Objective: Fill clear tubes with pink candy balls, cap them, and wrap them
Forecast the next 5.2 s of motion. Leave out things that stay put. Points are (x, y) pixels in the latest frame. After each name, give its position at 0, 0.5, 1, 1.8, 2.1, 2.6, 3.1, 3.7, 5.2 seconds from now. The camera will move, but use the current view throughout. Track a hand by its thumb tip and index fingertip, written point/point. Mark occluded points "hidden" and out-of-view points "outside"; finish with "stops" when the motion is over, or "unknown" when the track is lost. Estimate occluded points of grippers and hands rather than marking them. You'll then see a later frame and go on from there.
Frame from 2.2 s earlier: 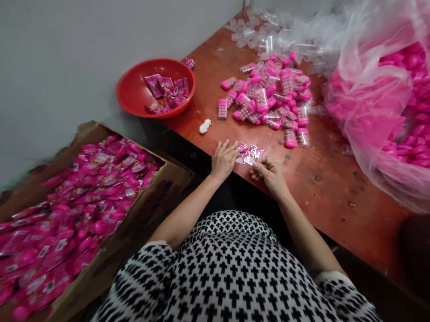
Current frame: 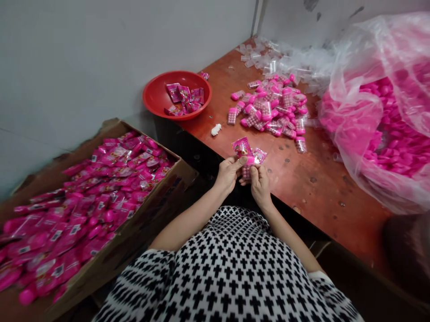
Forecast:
pink-capped candy tube: (301, 144) (301, 144) (301, 144) (301, 144) (301, 144) (301, 144) (292, 147) (250, 170) (246, 166)
pink printed wrapper sleeve: (241, 148) (243, 155) (238, 159) hidden hidden hidden hidden hidden hidden
left hand: (249, 156)/(245, 161) (250, 165)/(246, 171) (247, 168)/(245, 171) (246, 160)/(248, 154) (247, 159)/(248, 153) (253, 161)/(249, 163) (240, 152)/(239, 154) (247, 152)/(246, 156) (250, 160)/(247, 166)
right hand: (252, 167)/(250, 167) (250, 167)/(251, 168) (249, 169)/(250, 168) (261, 161)/(259, 167) (253, 153)/(256, 150) (275, 149)/(273, 150) (288, 150)/(286, 155) (251, 171)/(247, 173) (254, 171)/(250, 169)

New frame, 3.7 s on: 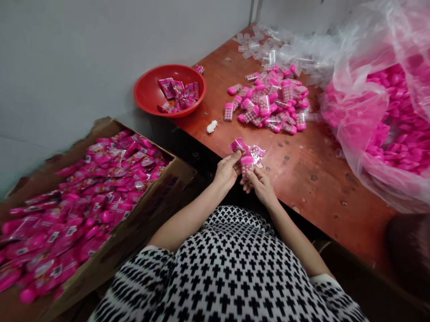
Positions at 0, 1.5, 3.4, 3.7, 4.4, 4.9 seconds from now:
pink printed wrapper sleeve: hidden hidden (240, 147) (228, 148) (221, 148) (205, 149)
stack of shiny pink wrappers: (257, 155) (257, 155) (245, 155) (246, 149) (252, 152) (252, 152)
left hand: (242, 150)/(242, 155) (246, 159)/(243, 166) (241, 149)/(239, 150) (231, 146)/(230, 153) (222, 148)/(222, 152) (206, 145)/(206, 150)
right hand: (247, 171)/(244, 173) (250, 171)/(247, 168) (243, 148)/(250, 140) (244, 145)/(251, 138) (239, 134)/(242, 128) (223, 114)/(233, 105)

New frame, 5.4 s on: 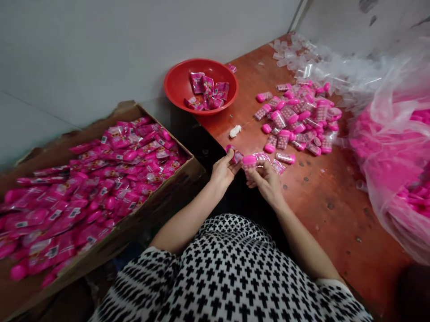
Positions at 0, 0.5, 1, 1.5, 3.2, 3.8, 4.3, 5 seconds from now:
pink-capped candy tube: (250, 168) (255, 173) (258, 173) (260, 170) hidden hidden hidden hidden
pink-capped candy tube: (286, 157) (286, 157) (286, 157) (286, 157) (286, 157) (284, 156) (295, 154) (259, 179)
pink printed wrapper sleeve: (234, 155) (248, 153) (256, 152) (257, 154) hidden hidden hidden hidden
pink printed wrapper sleeve: hidden hidden hidden hidden (263, 168) (251, 169) (247, 164) (251, 158)
left hand: (234, 149)/(234, 151) (252, 153)/(248, 157) (263, 161)/(258, 165) (265, 164)/(259, 168) unknown
right hand: (250, 168)/(254, 166) (256, 173)/(257, 170) (259, 173)/(260, 173) (264, 175)/(265, 171) (268, 167)/(271, 162) (285, 150)/(299, 151) (288, 157)/(301, 157) (262, 181)/(259, 181)

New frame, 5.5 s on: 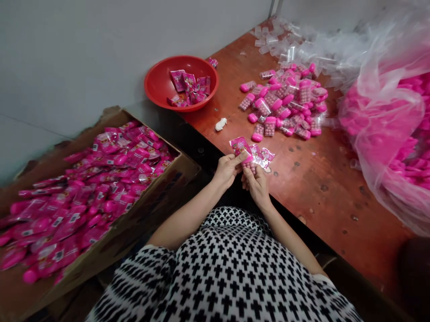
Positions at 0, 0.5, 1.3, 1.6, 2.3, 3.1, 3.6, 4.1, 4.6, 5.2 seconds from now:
pink-capped candy tube: (248, 166) (251, 164) (181, 142) hidden hidden hidden hidden hidden hidden hidden
pink-capped candy tube: (258, 132) (258, 132) (258, 132) (258, 132) (258, 132) (255, 132) (262, 146) (264, 155) (251, 175) (251, 170)
pink printed wrapper sleeve: (241, 148) (245, 147) (178, 141) hidden hidden hidden hidden hidden hidden hidden
pink printed wrapper sleeve: hidden hidden hidden (253, 152) (254, 156) (237, 155) (245, 153) (241, 155) (239, 154) (245, 151)
left hand: (248, 154)/(243, 159) (255, 157)/(248, 163) (189, 151)/(204, 148) (245, 155)/(241, 144) (252, 157)/(253, 152) (237, 153)/(236, 158) (244, 152)/(241, 158) (243, 154)/(241, 158) (240, 151)/(239, 157) (249, 157)/(247, 160)

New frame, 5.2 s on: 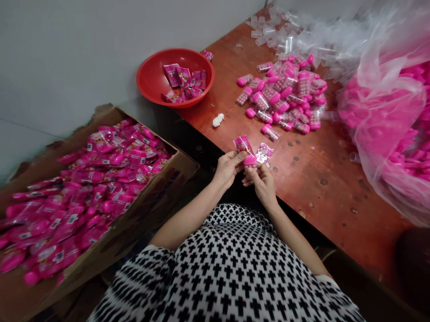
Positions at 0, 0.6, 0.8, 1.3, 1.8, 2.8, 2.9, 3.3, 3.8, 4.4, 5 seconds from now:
pink-capped candy tube: (250, 166) (251, 164) (250, 165) (250, 165) (251, 162) (245, 163) (240, 163) hidden hidden hidden hidden
pink printed wrapper sleeve: (243, 147) (246, 146) (247, 148) (246, 149) (247, 147) (239, 157) (234, 158) hidden hidden hidden hidden
left hand: (248, 152)/(246, 156) (254, 156)/(249, 162) (254, 157)/(250, 164) (252, 159)/(249, 165) (253, 160)/(251, 168) (252, 168)/(249, 175) (248, 170)/(247, 175) (169, 136)/(176, 131) (220, 120)/(216, 115) (260, 156)/(263, 151) (259, 157)/(259, 161)
right hand: (249, 168)/(249, 167) (248, 167)/(250, 166) (250, 166)/(248, 168) (249, 166)/(248, 169) (252, 164)/(250, 169) (250, 163)/(253, 168) (245, 163)/(249, 169) (240, 162)/(241, 168) (260, 163)/(261, 169) (277, 156)/(278, 161) (260, 154)/(263, 147)

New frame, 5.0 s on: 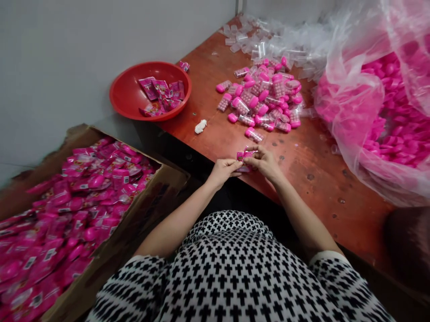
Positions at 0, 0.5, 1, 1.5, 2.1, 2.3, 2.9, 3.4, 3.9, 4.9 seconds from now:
pink-capped candy tube: (254, 135) (252, 133) (249, 162) (243, 169) (243, 170) (244, 168) (243, 165) hidden hidden hidden
pink printed wrapper sleeve: (245, 160) (233, 163) (227, 158) (233, 152) (238, 150) (239, 150) (238, 154) hidden hidden hidden
pink printed wrapper sleeve: hidden hidden hidden hidden hidden hidden hidden (249, 156) (250, 155) (225, 164)
left hand: (244, 162)/(245, 165) (235, 161)/(232, 165) (225, 153)/(226, 154) (235, 153)/(235, 159) (245, 158)/(242, 165) (247, 161)/(244, 166) (245, 165)/(243, 167) (178, 153)/(183, 142) (246, 157)/(248, 153) (228, 159)/(225, 165)
right hand: (245, 158)/(248, 151) (251, 137)/(256, 132) (250, 163)/(248, 169) (243, 171)/(241, 174) (244, 170)/(241, 174) (244, 169)/(240, 172) (247, 169)/(249, 167) (256, 157)/(255, 161) (265, 155)/(264, 159) (244, 123)/(241, 123)

